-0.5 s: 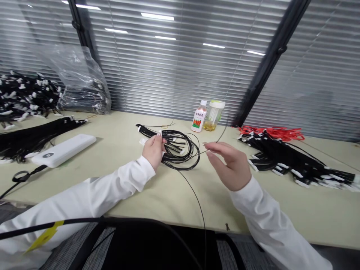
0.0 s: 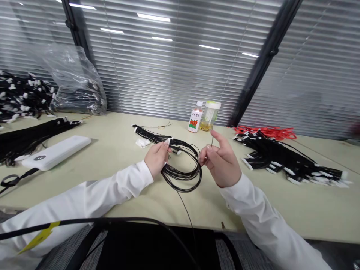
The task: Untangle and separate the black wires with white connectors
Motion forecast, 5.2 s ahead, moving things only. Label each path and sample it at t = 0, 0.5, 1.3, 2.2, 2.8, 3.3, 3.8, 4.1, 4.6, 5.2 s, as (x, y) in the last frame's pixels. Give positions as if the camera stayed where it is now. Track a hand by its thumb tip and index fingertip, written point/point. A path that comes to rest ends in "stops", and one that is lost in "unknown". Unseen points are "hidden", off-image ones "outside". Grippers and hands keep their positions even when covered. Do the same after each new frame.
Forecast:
black wire harness with white connectors: (182, 165) (186, 179) (185, 181) (186, 182) (184, 184) (184, 186) (183, 165) (183, 164) (186, 166) (186, 178)
left hand: (168, 140)/(170, 152) (176, 147)/(176, 160) (178, 149)/(178, 162) (178, 151)/(178, 164) (178, 151)/(177, 165) (180, 152)/(178, 166) (168, 142)/(170, 153) (168, 141)/(170, 153) (169, 142)/(171, 154) (176, 151)/(177, 163)
right hand: (208, 147)/(212, 131) (203, 147)/(202, 141) (193, 156)/(188, 160) (189, 161)/(192, 166) (190, 164)/(191, 167) (186, 170)/(189, 165) (179, 183)/(191, 194) (180, 182)/(186, 190) (244, 130)/(242, 124) (194, 158)/(188, 156)

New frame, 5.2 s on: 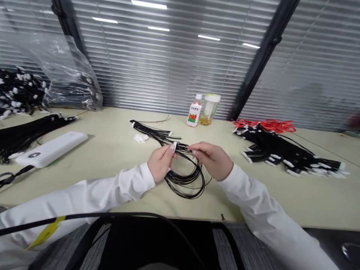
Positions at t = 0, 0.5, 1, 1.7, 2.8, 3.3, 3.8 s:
black wire harness with white connectors: (186, 173) (179, 161) (180, 169) (180, 172) (182, 177) (186, 163) (251, 130)
left hand: (175, 145)/(176, 157) (169, 137)/(170, 149) (172, 141)/(171, 154) (174, 144)/(174, 157) (178, 147)/(175, 161) (174, 143)/(174, 154) (172, 167)/(176, 169)
right hand: (194, 152)/(187, 150) (186, 143)/(183, 143) (180, 147)/(182, 153) (178, 151)/(180, 157) (179, 155)/(183, 158) (186, 149)/(182, 142) (248, 138)/(256, 119)

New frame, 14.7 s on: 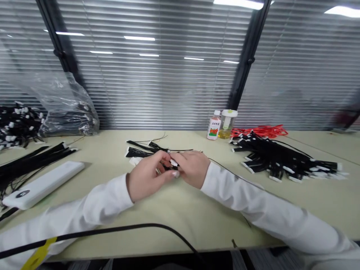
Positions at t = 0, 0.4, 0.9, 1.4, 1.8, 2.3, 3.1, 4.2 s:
black wire harness with white connectors and loose ends: (175, 166) (185, 166) (180, 174) (179, 173) (182, 174) (186, 171) (184, 173) (186, 182)
left hand: (177, 168)/(172, 164) (170, 162)/(167, 164) (156, 164)/(152, 169) (159, 169)/(155, 170) (160, 169)/(157, 171) (158, 168)/(157, 168) (155, 166)/(154, 166) (176, 192)/(185, 175)
right hand: (176, 166)/(171, 158) (184, 176)/(176, 160) (208, 155)/(214, 156) (202, 171)/(207, 175) (206, 160)/(209, 159) (211, 156)/(213, 157) (217, 162)/(220, 166) (205, 175)/(213, 181)

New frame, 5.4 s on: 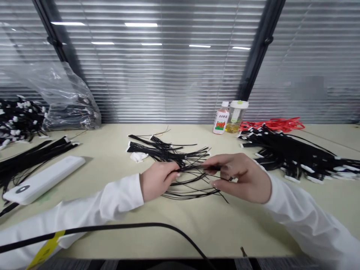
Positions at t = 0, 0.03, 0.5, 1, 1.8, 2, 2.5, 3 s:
black wire harness with white connectors and loose ends: (192, 180) (192, 180) (189, 184) (180, 184) (189, 170) (194, 170) (183, 186) (183, 190)
left hand: (180, 173)/(179, 178) (179, 174)/(179, 178) (178, 185)/(174, 181) (153, 150)/(157, 157) (160, 169)/(155, 175) (172, 168)/(167, 177) (162, 164)/(166, 175) (163, 165)/(163, 180)
right hand: (214, 183)/(228, 191) (214, 184)/(229, 192) (209, 193)/(227, 205) (213, 168)/(227, 177) (223, 143)/(227, 125) (200, 137)/(193, 117) (162, 160)/(166, 160) (163, 164)/(168, 167)

